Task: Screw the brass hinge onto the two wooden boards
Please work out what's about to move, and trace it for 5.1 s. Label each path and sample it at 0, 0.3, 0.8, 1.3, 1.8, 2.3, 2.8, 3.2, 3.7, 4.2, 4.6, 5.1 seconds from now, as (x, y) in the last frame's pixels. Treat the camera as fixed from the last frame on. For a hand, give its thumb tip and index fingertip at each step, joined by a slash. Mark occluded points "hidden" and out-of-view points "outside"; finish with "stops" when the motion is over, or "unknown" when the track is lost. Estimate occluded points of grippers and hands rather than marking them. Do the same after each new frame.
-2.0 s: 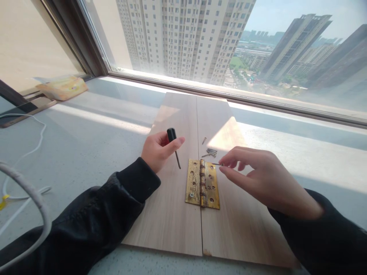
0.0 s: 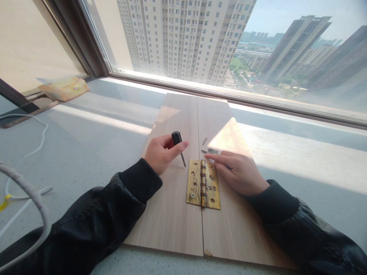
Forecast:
black-handled screwdriver: (179, 147) (179, 148) (192, 170) (195, 177) (203, 183) (209, 189) (209, 190) (203, 186) (200, 184) (198, 182) (207, 188) (207, 192)
left hand: (188, 143)/(181, 150) (188, 143)/(181, 150) (201, 184)/(199, 183) (201, 189)/(202, 189) (212, 203)/(195, 189) (215, 201)/(205, 189) (215, 208)/(217, 197) (210, 201)/(207, 188) (211, 199)/(206, 187) (213, 200)/(203, 191) (207, 202)/(212, 193) (212, 209)/(213, 205)
right hand: (217, 162)/(206, 156) (219, 158)/(208, 152) (229, 151)/(218, 150) (227, 152)/(216, 151) (223, 154)/(216, 153) (208, 191)/(207, 188) (205, 197)/(210, 185) (194, 184)/(218, 203) (198, 180)/(226, 203) (188, 194)/(221, 201) (203, 195)/(220, 203) (197, 195)/(212, 205)

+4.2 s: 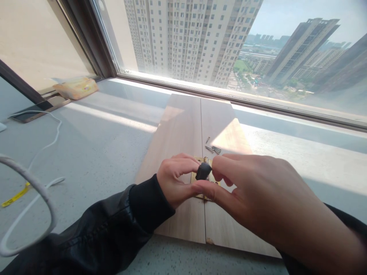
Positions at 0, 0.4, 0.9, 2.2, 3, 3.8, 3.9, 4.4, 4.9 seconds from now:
black-handled screwdriver: (203, 173) (210, 178) (211, 181) (211, 176) (218, 179) (213, 176) (214, 178) (214, 177) (203, 171)
left hand: (216, 189)/(207, 182) (211, 191)/(215, 183) (215, 196)/(216, 194) (218, 192)/(215, 183) (225, 199)/(221, 182) (219, 190)/(210, 182) (218, 192)/(208, 182) (218, 192)/(217, 178) (217, 188)/(212, 169)
right hand: (194, 181)/(223, 189) (208, 183)/(222, 191) (202, 183)/(216, 192) (202, 177)/(224, 185) (206, 176)/(228, 192) (201, 178)/(227, 188) (205, 176)/(224, 192) (205, 180)/(222, 186) unknown

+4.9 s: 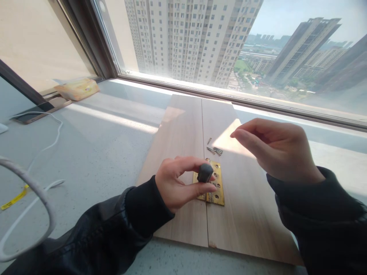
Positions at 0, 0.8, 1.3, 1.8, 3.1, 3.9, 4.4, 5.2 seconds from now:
black-handled screwdriver: (205, 173) (213, 186) (215, 186) (219, 190) hidden (215, 188) (218, 188) (214, 183)
left hand: (220, 191)/(214, 171) (225, 199)/(226, 181) (226, 198)/(225, 181) (218, 192)/(233, 182) (226, 195)/(234, 183) (224, 198)/(227, 183) (219, 192)/(234, 184) (223, 192)/(221, 175)

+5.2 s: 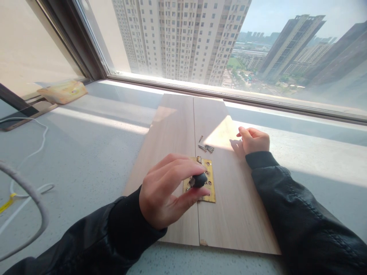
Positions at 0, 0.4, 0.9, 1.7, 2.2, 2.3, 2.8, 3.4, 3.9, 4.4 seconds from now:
black-handled screwdriver: (198, 180) (203, 183) (210, 187) (207, 191) (199, 185) (206, 191) (198, 186) (189, 181) (154, 167) (160, 170)
left hand: (208, 189)/(204, 172) (212, 201)/(218, 180) (210, 195)/(217, 174) (204, 195)/(220, 182) (206, 193)/(211, 178) (207, 196)/(218, 181) (204, 192)/(213, 180) (205, 192)/(199, 174) (153, 143)/(161, 145) (167, 148)/(171, 152)
right hand: (239, 128)/(239, 134) (239, 129)/(239, 134) (239, 129)/(239, 133) (239, 129)/(239, 134) (239, 129)/(239, 134) (239, 128)/(238, 134) (239, 129)/(238, 135) (239, 129)/(238, 135) (208, 151)/(227, 162) (196, 188)/(195, 194)

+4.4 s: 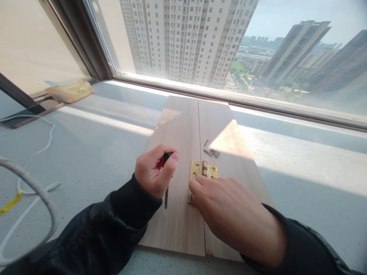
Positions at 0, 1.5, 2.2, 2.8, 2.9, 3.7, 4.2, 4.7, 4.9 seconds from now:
black-handled screwdriver: (167, 176) (173, 178) (175, 179) (177, 179) (178, 179) (171, 170) (172, 172) (166, 166) (161, 161)
left hand: (175, 153)/(179, 157) (184, 159)/(184, 162) (184, 160)/(184, 162) (184, 160)/(184, 163) (184, 160)/(184, 163) (176, 151)/(177, 156) (179, 153)/(178, 158) (172, 148)/(172, 153) (167, 145)/(166, 150)
right hand: (203, 195)/(202, 201) (198, 196)/(202, 201) (203, 201)/(201, 204) (223, 145)/(221, 145) (223, 145)/(220, 145) (219, 146)/(220, 146) (210, 155)/(214, 150) stops

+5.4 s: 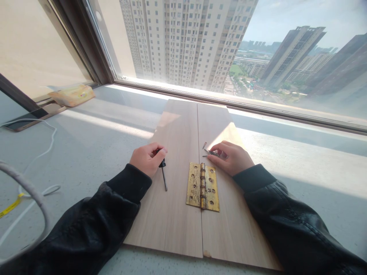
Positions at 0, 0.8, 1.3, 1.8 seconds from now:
right hand: (209, 155)/(212, 154) (211, 152)/(213, 149) (247, 159)/(251, 158) (241, 163)/(246, 162)

